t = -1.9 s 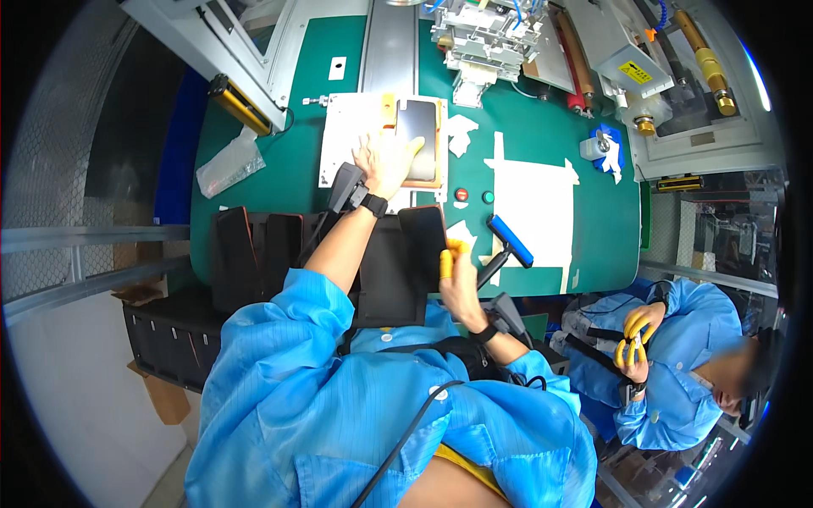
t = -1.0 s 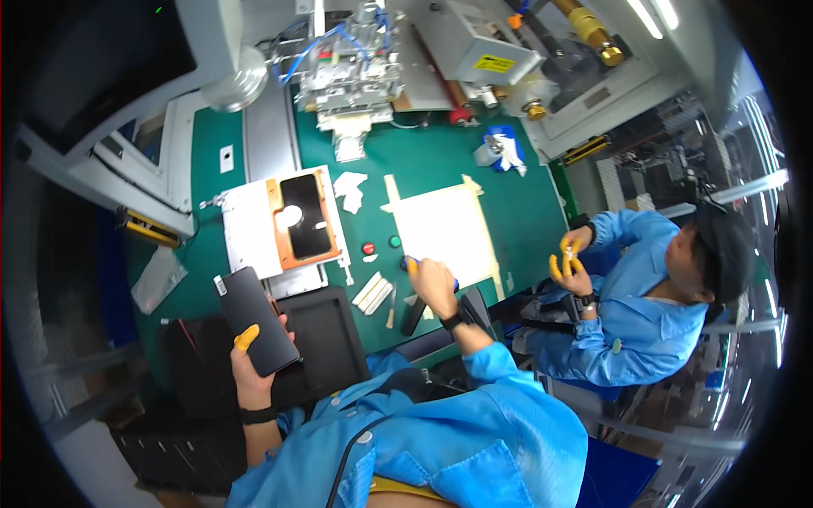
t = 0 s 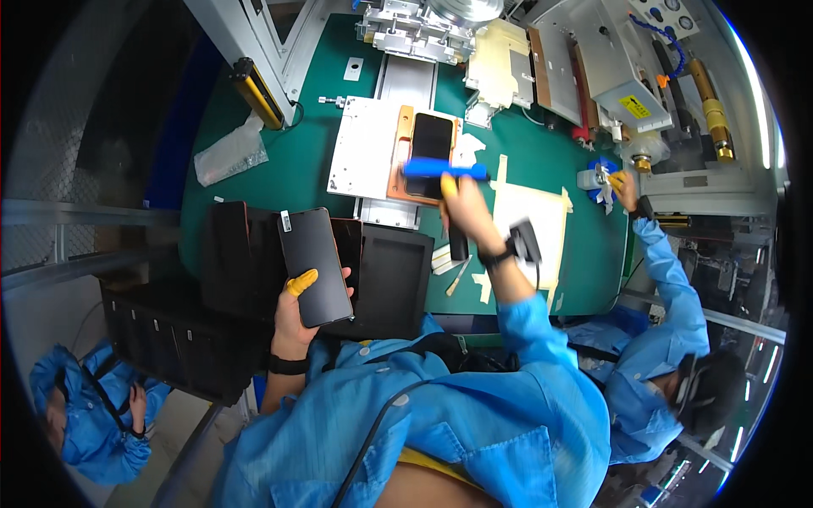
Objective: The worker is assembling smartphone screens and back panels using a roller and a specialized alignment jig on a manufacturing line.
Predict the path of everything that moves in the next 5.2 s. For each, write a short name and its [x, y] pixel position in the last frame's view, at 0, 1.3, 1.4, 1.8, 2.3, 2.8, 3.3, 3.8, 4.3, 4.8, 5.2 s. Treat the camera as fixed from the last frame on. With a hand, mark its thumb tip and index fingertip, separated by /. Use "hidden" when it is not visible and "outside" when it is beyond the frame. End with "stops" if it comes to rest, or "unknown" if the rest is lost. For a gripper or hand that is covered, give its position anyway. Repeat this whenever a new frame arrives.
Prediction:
blue roller with black handle: [448, 182] [512, 238] [505, 241] [505, 272] [510, 259] stops
black smartphone 1: [315, 267] [356, 246] [368, 246] [388, 250] [392, 260] [240, 241] [238, 240] hidden hidden hidden hidden
black smartphone 2: [429, 152] [429, 152] [429, 152] [429, 152] [429, 152] [429, 152] [429, 152] [429, 152] [429, 152] [363, 192] [348, 231]
black smartphone 3: [347, 251] [347, 251] [347, 251] [347, 251] [347, 251] [347, 251] [347, 251] [327, 266] [428, 249] [435, 158] [430, 158]
black slotted foam tray 1: [314, 274] [314, 274] [314, 274] [314, 274] [314, 274] [326, 277] [375, 278] [313, 265] stops
left hand: [310, 272]/[324, 256] [323, 234]/[364, 225] [323, 232]/[371, 221] [347, 231]/[395, 224] [353, 241]/[399, 236] [248, 257]/[247, 244] [233, 247]/[219, 231] [212, 284]/[210, 270] [400, 158]/[388, 153] [363, 191]/[366, 173] [343, 233]/[356, 223]
right hand: [441, 168]/[441, 178] [509, 229]/[505, 241] [505, 232]/[504, 246] [508, 265]/[508, 271] [511, 253]/[508, 262] [426, 280]/[439, 269] [474, 286]/[488, 276] [355, 271]/[364, 265] [440, 250]/[447, 240] [445, 165]/[454, 155] [510, 260]/[515, 273]

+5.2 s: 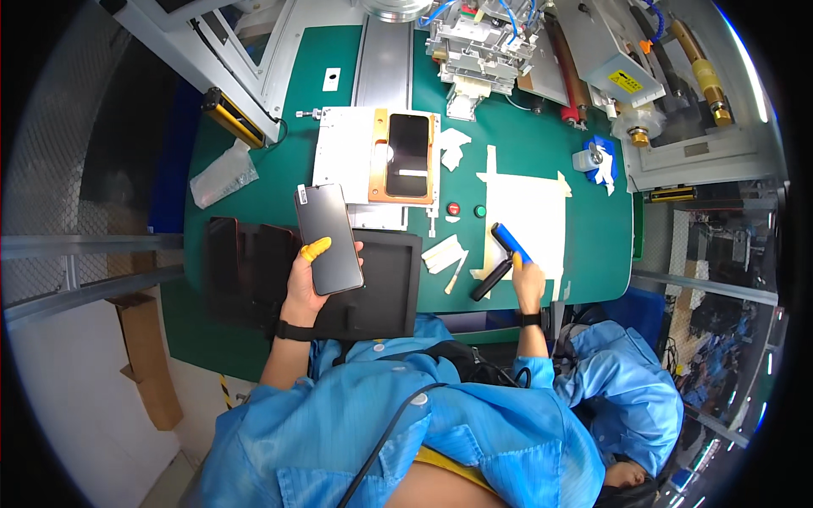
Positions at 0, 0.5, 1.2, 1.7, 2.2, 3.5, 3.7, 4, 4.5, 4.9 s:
blue roller with black handle: [508, 251] [479, 157] [433, 133] [433, 133] [500, 235] [514, 259] stops
black smartphone 2: [329, 239] [327, 251] [306, 263] [315, 272] [349, 265] [392, 282] [389, 288] [378, 291] [390, 276] [390, 285]
black smartphone 4: [272, 259] [272, 259] [272, 259] [272, 259] [272, 259] [272, 259] [272, 259] [272, 259] [272, 259] [298, 255]
left hand: [328, 241]/[341, 230] [327, 252]/[343, 241] [307, 264]/[321, 252] [309, 269]/[328, 259] [327, 254]/[359, 250] [362, 269]/[372, 250] [366, 277]/[373, 254] [363, 286]/[364, 260] [371, 307]/[365, 282] [313, 220]/[316, 210]
right hand: [511, 253]/[519, 265] [480, 154]/[476, 163] [428, 131]/[430, 154] [430, 129]/[433, 154] [500, 232]/[502, 240] [497, 248]/[511, 242] [441, 244]/[433, 224] [412, 251]/[403, 237] [343, 256]/[341, 250] [302, 266]/[311, 262]

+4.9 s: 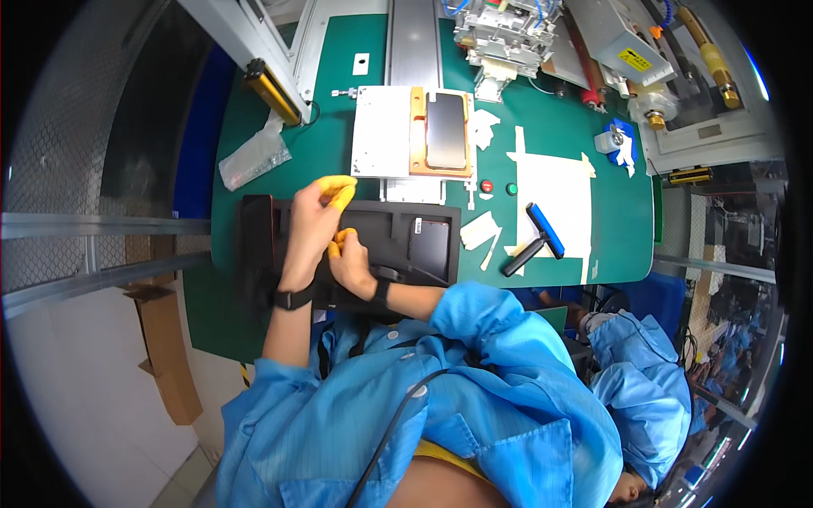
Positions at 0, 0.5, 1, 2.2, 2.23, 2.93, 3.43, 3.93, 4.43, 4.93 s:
blue roller with black handle: [541, 236] [541, 236] [541, 236] [461, 177] [462, 162] [469, 112] [485, 198] [558, 194] [554, 215] [526, 234]
black smartphone 3: [446, 130] [436, 127] [360, 198] [328, 249] [327, 248] [338, 237] [347, 237] [382, 213] [396, 224] [354, 253]
black smartphone 4: [328, 232] [484, 166] [437, 131] stops
left hand: [346, 193]/[348, 183] [432, 130]/[417, 128] [363, 203]/[367, 187] [313, 254]/[333, 240] [312, 252]/[333, 239] [310, 240]/[344, 225] [318, 236]/[355, 224] [337, 206]/[386, 187] [377, 213]/[402, 201] [356, 264]/[333, 239]
right hand: [330, 245]/[340, 241] [497, 170]/[500, 159] [461, 147]/[468, 135] [457, 158]/[461, 161] [461, 163]/[464, 165] [464, 108]/[469, 129] [488, 209]/[490, 213] [555, 191]/[552, 203] [547, 211]/[542, 222] [515, 227]/[533, 239]

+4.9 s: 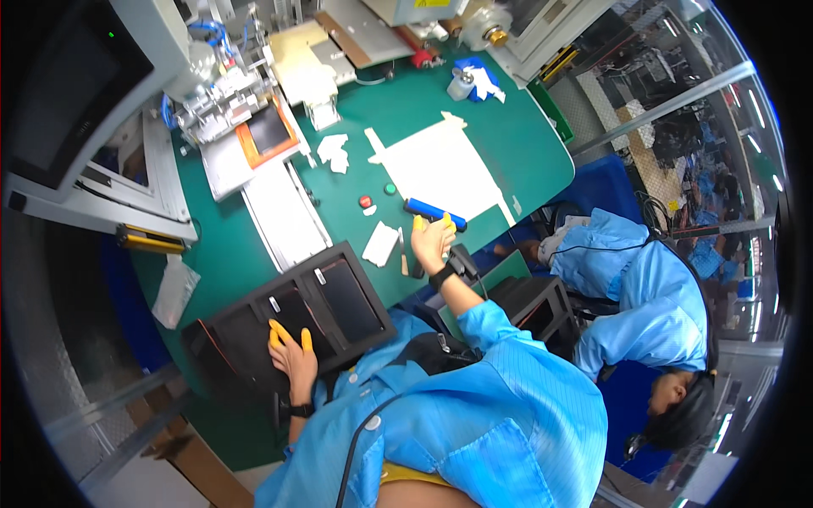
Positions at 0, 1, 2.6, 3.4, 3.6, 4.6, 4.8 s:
blue roller with black handle: [433, 220] [441, 219] [432, 221] [337, 208] [304, 144] [353, 215] [356, 209]
black smartphone 4: [268, 130] [268, 130] [265, 292] [255, 330] [253, 327] [252, 338] [247, 343]
black smartphone 5: [211, 353] [211, 340] [284, 186] stops
left hand: [302, 334]/[271, 324] [225, 397]/[215, 399] [268, 293]/[277, 276] [264, 329]/[272, 309] [257, 328]/[269, 307] [238, 347]/[256, 317] [233, 351]/[247, 322]
right hand: [421, 220]/[444, 219] [228, 349]/[229, 344] [441, 221]/[446, 227] [325, 198]/[332, 196] [304, 147]/[314, 159] [358, 215]/[367, 223] [359, 203]/[367, 212]

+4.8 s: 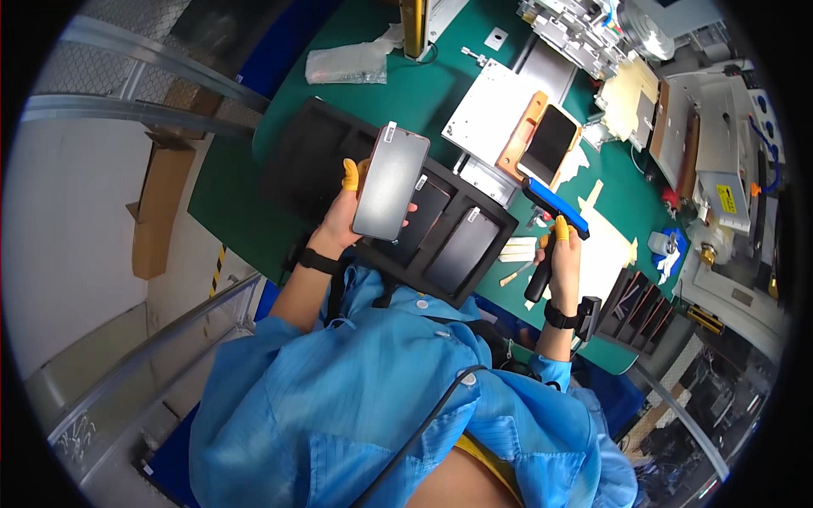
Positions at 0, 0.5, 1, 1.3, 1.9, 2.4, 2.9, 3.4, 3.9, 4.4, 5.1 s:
blue roller with black handle: [554, 218] [538, 185] [392, 136] [392, 138] [415, 140] [425, 141] [580, 131] [588, 133] [581, 260] [554, 293] [565, 286]
black smartphone 4: [390, 183] [367, 182] stops
left hand: [355, 166]/[391, 163] [381, 200]/[369, 166] [411, 226]/[407, 224] [412, 228]/[410, 228] [421, 234]/[420, 232] [430, 241]/[428, 239] [486, 269]/[481, 246] [434, 248]/[438, 240] [445, 242]/[449, 235] [462, 253]/[466, 248] [529, 267]/[530, 267]
right hand: [559, 219]/[552, 228] [527, 196]/[520, 204] [513, 164]/[522, 173] [508, 161]/[515, 166] [501, 153]/[508, 157] [492, 161]/[508, 171] [572, 120]/[559, 131] [582, 126]/[569, 142] [578, 255]/[565, 261] [547, 284]/[534, 284] [564, 283]/[556, 292]

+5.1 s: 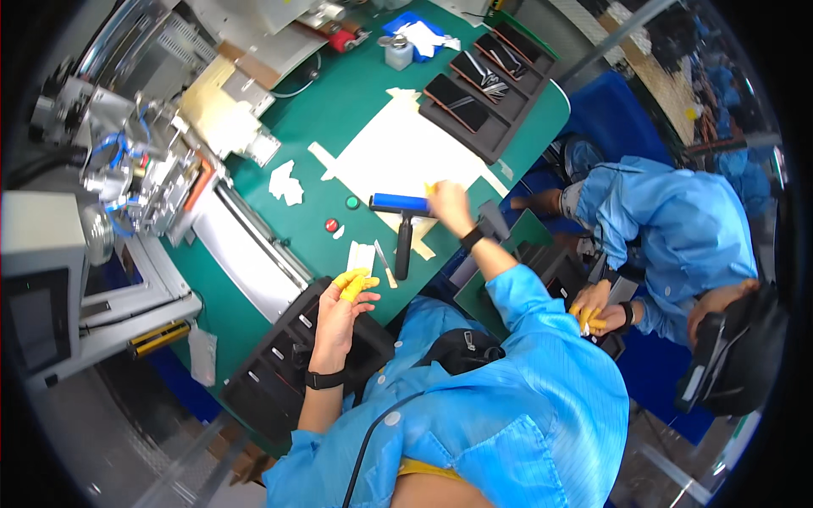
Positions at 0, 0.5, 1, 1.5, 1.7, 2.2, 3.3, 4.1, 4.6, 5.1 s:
blue roller with black handle: [404, 213] [404, 213] [404, 213] [404, 213] [404, 213] [404, 213] [404, 213] [364, 178] [290, 269] [284, 264]
black smartphone 5: [233, 256] [233, 256] [233, 256] [233, 256] [233, 256] [233, 256] [235, 380] [259, 387] [265, 404] [265, 407]
black smartphone 6: [456, 103] [426, 136] [371, 243] [249, 381] [236, 405] stops
black smartphone 7: [521, 44] [511, 75] [477, 149] [386, 253] [334, 320] [328, 329] [260, 235] stops
black slotted foam tray 2: [490, 91] [473, 119] [426, 230] [316, 346] [294, 376] [285, 384] stops
left hand: [359, 282]/[366, 271] [393, 255]/[399, 238] [374, 302]/[342, 279] [267, 404]/[250, 388] [250, 419]/[243, 409] [240, 403]/[226, 398] [246, 373]/[239, 357] [272, 382]/[262, 365] [278, 399]/[269, 385] [269, 408]/[267, 385]
right hand: [425, 192]/[436, 202] [445, 187]/[445, 179] [500, 134]/[505, 138] [421, 231]/[424, 222] [364, 301]/[376, 289] [346, 320]/[347, 313] [276, 230]/[278, 208] [365, 168]/[369, 179] [286, 250]/[300, 241] [291, 250]/[307, 249]

